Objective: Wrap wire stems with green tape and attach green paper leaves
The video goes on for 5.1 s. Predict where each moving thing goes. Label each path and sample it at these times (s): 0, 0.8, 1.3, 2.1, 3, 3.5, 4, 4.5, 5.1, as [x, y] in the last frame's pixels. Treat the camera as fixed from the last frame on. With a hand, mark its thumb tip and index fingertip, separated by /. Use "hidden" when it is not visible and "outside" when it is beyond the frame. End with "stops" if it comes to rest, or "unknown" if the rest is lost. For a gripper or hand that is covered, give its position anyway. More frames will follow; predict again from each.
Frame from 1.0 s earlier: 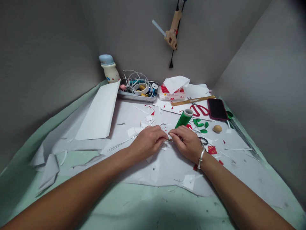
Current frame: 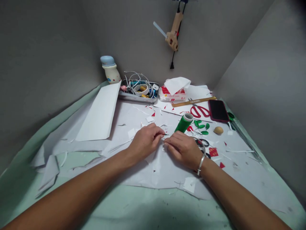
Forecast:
thin green wire stem with small paper leaf: [165, 135] [166, 140] [166, 136] [168, 138] [167, 137] [169, 141] [166, 138] [168, 136] [171, 140]
left hand: [161, 135]/[165, 137] [161, 139]/[166, 141] [162, 136]/[165, 138] [165, 140]/[167, 141] [164, 138]/[166, 139] [166, 142]/[169, 143] [162, 138]/[166, 139] [164, 136]/[168, 137] [166, 140]/[170, 141]
right hand: [167, 144]/[165, 145] [169, 142]/[166, 144] [169, 142]/[167, 145] [170, 141]/[167, 144] [169, 143]/[167, 146] [171, 139]/[168, 141] [170, 144]/[167, 145] [170, 141]/[167, 143] [172, 137]/[168, 139]

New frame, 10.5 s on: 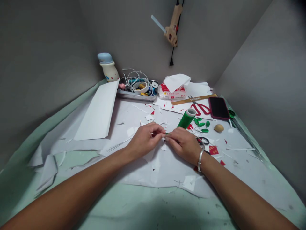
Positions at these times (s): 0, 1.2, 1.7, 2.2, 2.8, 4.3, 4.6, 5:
thin green wire stem with small paper leaf: [166, 134] [167, 136] [170, 139] [168, 141] [168, 140] [166, 135] [165, 139] [166, 133]
left hand: [162, 135]/[165, 136] [163, 137]/[166, 138] [166, 141]/[168, 143] [163, 142]/[166, 143] [163, 141]/[167, 142] [163, 135]/[165, 136] [161, 139]/[164, 140] [162, 133]/[164, 135]

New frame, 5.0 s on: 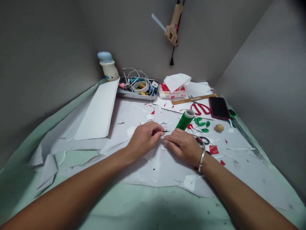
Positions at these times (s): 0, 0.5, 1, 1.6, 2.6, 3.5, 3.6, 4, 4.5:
thin green wire stem with small paper leaf: [166, 132] [167, 134] [170, 138] [170, 138] [165, 137] [169, 136] [166, 132] [170, 140] [166, 137]
left hand: [162, 133]/[164, 134] [164, 135]/[167, 136] [166, 140]/[168, 141] [166, 141]/[168, 141] [160, 137]/[163, 138] [166, 136]/[167, 137] [163, 132]/[165, 133] [165, 141]/[168, 142] [162, 137]/[165, 138]
right hand: [167, 142]/[165, 144] [170, 138]/[166, 140] [172, 135]/[168, 137] [172, 134]/[169, 137] [169, 140]/[165, 142] [170, 136]/[167, 138] [168, 140]/[165, 143] [172, 134]/[169, 137] [169, 140]/[166, 142]

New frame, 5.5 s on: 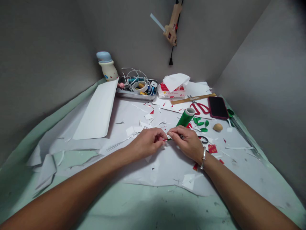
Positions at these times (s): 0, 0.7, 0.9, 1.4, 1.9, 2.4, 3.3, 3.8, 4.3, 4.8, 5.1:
thin green wire stem with small paper leaf: [168, 139] [169, 141] [167, 134] [169, 138] [168, 139] [165, 139] [164, 133] [166, 135] [168, 137] [168, 138] [163, 131]
left hand: [164, 142]/[166, 142] [165, 143]/[168, 145] [163, 136]/[166, 136] [164, 140]/[168, 141] [163, 142]/[167, 144] [160, 139]/[164, 141] [160, 133]/[164, 134] [162, 135]/[166, 137] [164, 138]/[167, 140] [163, 140]/[167, 141] [158, 132]/[161, 134]
right hand: [170, 134]/[168, 136] [170, 133]/[167, 137] [168, 135]/[164, 138] [171, 133]/[168, 136] [170, 134]/[167, 137] [169, 137]/[165, 139] [166, 140]/[163, 143] [168, 138]/[164, 141] [170, 135]/[166, 137] [170, 134]/[167, 137] [165, 142]/[162, 144]

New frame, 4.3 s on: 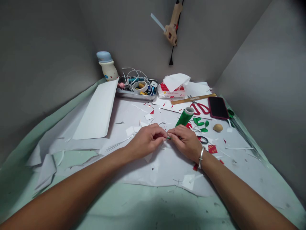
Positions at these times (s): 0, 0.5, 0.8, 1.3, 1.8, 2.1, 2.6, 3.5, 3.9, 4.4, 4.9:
thin green wire stem with small paper leaf: [168, 137] [168, 138] [163, 131] [164, 131] [165, 132] [167, 140] [163, 136] [164, 138] [163, 128] [166, 132] [169, 139]
left hand: [164, 138]/[167, 140] [163, 140]/[167, 141] [158, 132]/[161, 134] [159, 132]/[162, 133] [161, 133]/[163, 134] [162, 140]/[166, 142] [159, 136]/[163, 138] [160, 139]/[163, 140] [158, 130]/[160, 132] [162, 134]/[164, 135] [164, 141]/[168, 142]
right hand: [170, 135]/[166, 137] [170, 134]/[167, 137] [165, 142]/[162, 144] [166, 141]/[163, 143] [167, 139]/[164, 142] [169, 136]/[166, 138] [167, 140]/[164, 142] [168, 138]/[165, 140] [165, 140]/[163, 143] [167, 136]/[164, 140] [171, 134]/[167, 137]

